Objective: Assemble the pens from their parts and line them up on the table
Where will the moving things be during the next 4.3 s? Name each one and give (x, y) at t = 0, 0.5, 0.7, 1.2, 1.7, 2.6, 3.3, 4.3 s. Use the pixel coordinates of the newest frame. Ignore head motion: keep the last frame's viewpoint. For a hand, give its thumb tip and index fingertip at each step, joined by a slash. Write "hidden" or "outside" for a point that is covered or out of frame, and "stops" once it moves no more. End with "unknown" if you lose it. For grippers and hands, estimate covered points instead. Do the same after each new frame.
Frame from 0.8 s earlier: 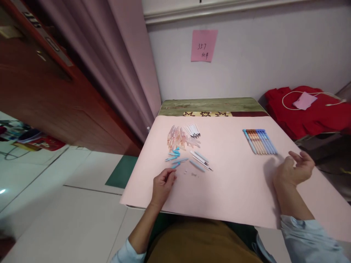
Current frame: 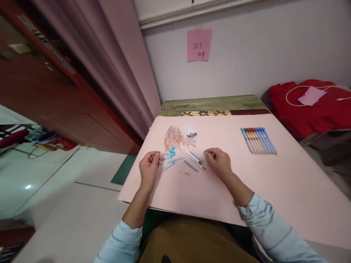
pale blue lower pen barrel: (195, 156) (196, 155) (199, 152) (203, 149) (205, 145) (206, 147) (205, 149) (194, 157)
white ink refill: (194, 159) (194, 159) (194, 159) (194, 159) (196, 158) (191, 150) (189, 150) (189, 155)
left hand: (160, 153)/(160, 154) (165, 155)/(166, 155) (164, 157)/(163, 157) (178, 156)/(181, 155) (190, 155)/(192, 157) (187, 151)/(188, 153) (183, 152)/(185, 152) (186, 156)/(193, 153)
right hand: (208, 154)/(206, 155) (203, 159)/(203, 160) (206, 157)/(205, 158) (209, 153)/(207, 150) (210, 149)/(207, 148) (213, 148)/(209, 148) (214, 150)/(210, 151) (199, 162)/(197, 161)

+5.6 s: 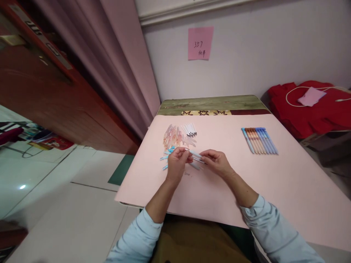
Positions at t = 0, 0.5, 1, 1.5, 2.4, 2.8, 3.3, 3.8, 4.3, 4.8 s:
pale blue lower pen barrel: (196, 155) (203, 150) (204, 153) (206, 155) stops
blue upper pen barrel: (166, 167) (166, 167) (166, 167) (166, 167) (169, 167) (169, 165) (164, 161) (164, 161) (161, 162) (160, 163)
tiny white click-mechanism piece: hidden hidden hidden hidden (179, 172) (179, 172) (179, 172) (179, 171) (181, 167) (182, 164)
left hand: (190, 151)/(188, 151) (177, 152)/(176, 152) (163, 158)/(164, 159) (154, 162)/(156, 164) (168, 170)/(169, 170) (170, 166)/(169, 166) (168, 162)/(169, 160) stops
right hand: (202, 158)/(200, 157) (212, 154)/(209, 152) (214, 156)/(211, 154) (216, 151)/(215, 151) (221, 146)/(220, 146) (215, 150)/(213, 151) (189, 169)/(187, 170) (181, 172)/(181, 174) (182, 163)/(181, 164) (181, 163)/(183, 163)

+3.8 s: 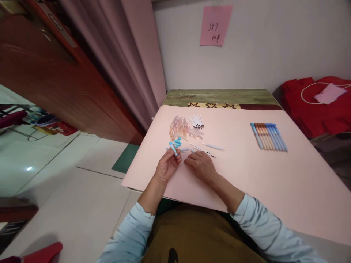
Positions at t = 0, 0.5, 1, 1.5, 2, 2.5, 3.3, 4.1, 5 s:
tiny white click-mechanism piece: (185, 161) (187, 157) (190, 154) (192, 150) (189, 150) (189, 153) hidden hidden hidden
left hand: (175, 151)/(176, 149) (174, 151)/(175, 149) (174, 151)/(175, 150) (177, 151)/(178, 147) (184, 151)/(182, 148) (184, 151)/(183, 149) (178, 149)/(179, 148) stops
right hand: (187, 162)/(187, 164) (188, 154)/(187, 155) (187, 154)/(188, 154) (196, 149)/(196, 151) (194, 152)/(193, 151) (193, 154)/(192, 155) (200, 151)/(201, 153) (200, 162)/(198, 162) (198, 161)/(198, 162)

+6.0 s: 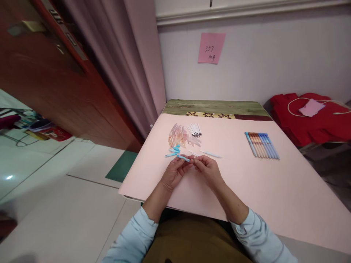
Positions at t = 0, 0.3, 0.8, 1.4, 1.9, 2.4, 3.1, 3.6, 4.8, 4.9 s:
blue upper pen barrel: (184, 158) (185, 158) (185, 158) (184, 158) (184, 158) (186, 160) (176, 154) (186, 170) (183, 182) (183, 182)
tiny pale pen plunger: (191, 160) (194, 160) (192, 162) (199, 157) (192, 163) (192, 163) hidden hidden hidden hidden
left hand: (185, 160)/(187, 158) (186, 160)/(187, 158) (186, 160)/(187, 158) (186, 160)/(187, 157) (185, 160)/(187, 159) (188, 161)/(190, 161) (175, 156)/(177, 156) (186, 172)/(189, 172) (179, 185)/(185, 185) (179, 185)/(185, 185)
right hand: (195, 160)/(194, 162) (197, 160)/(196, 163) (195, 162)/(194, 165) (202, 156)/(202, 159) (194, 164)/(194, 168) (193, 164)/(195, 169) (208, 155)/(203, 165) (195, 158)/(194, 159) (169, 157)/(171, 156) (170, 155)/(171, 156)

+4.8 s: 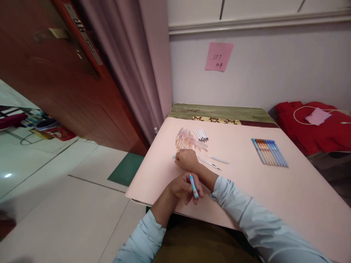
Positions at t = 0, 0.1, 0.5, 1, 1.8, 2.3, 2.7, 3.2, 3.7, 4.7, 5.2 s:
pale blue lower pen barrel: (219, 160) (219, 160) hidden hidden hidden hidden hidden (218, 156) (216, 153) (213, 160) (212, 161)
blue upper pen barrel: (194, 186) (194, 186) (189, 165) (198, 156) (200, 159) (201, 159) (201, 159) (187, 152) (188, 153) (193, 155) (194, 155)
small blue pen end piece: hidden hidden (207, 147) (214, 155) (207, 160) (207, 160) (207, 160) hidden hidden hidden hidden
left hand: (190, 189)/(196, 190) (191, 189)/(196, 190) (189, 166)/(191, 167) (200, 156)/(200, 155) (203, 159)/(203, 159) (203, 160)/(203, 159) (202, 160)/(203, 159) (188, 154)/(189, 151) (191, 155)/(191, 153) (198, 157)/(196, 156) (197, 157)/(196, 156)
right hand: (177, 160)/(178, 160) (177, 158)/(178, 159) (208, 147)/(207, 149) (217, 154)/(216, 155) (209, 160)/(209, 161) (209, 160)/(209, 160) (209, 160)/(208, 160) (228, 155)/(227, 155) (222, 159)/(221, 159) (214, 161)/(212, 160) (212, 162)/(211, 161)

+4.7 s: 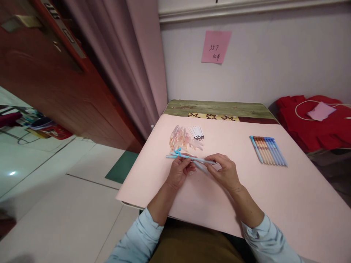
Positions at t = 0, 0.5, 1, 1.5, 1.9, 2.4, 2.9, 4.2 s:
pale blue lower pen barrel: (206, 161) (206, 163) (204, 164) (201, 163) (200, 164) stops
right hand: (207, 162)/(206, 162) (205, 164)/(204, 163) (203, 163)/(203, 166) (200, 163)/(201, 164) (199, 165)/(201, 166) (198, 166)/(200, 162) (200, 164)/(200, 174) (197, 166)/(199, 165)

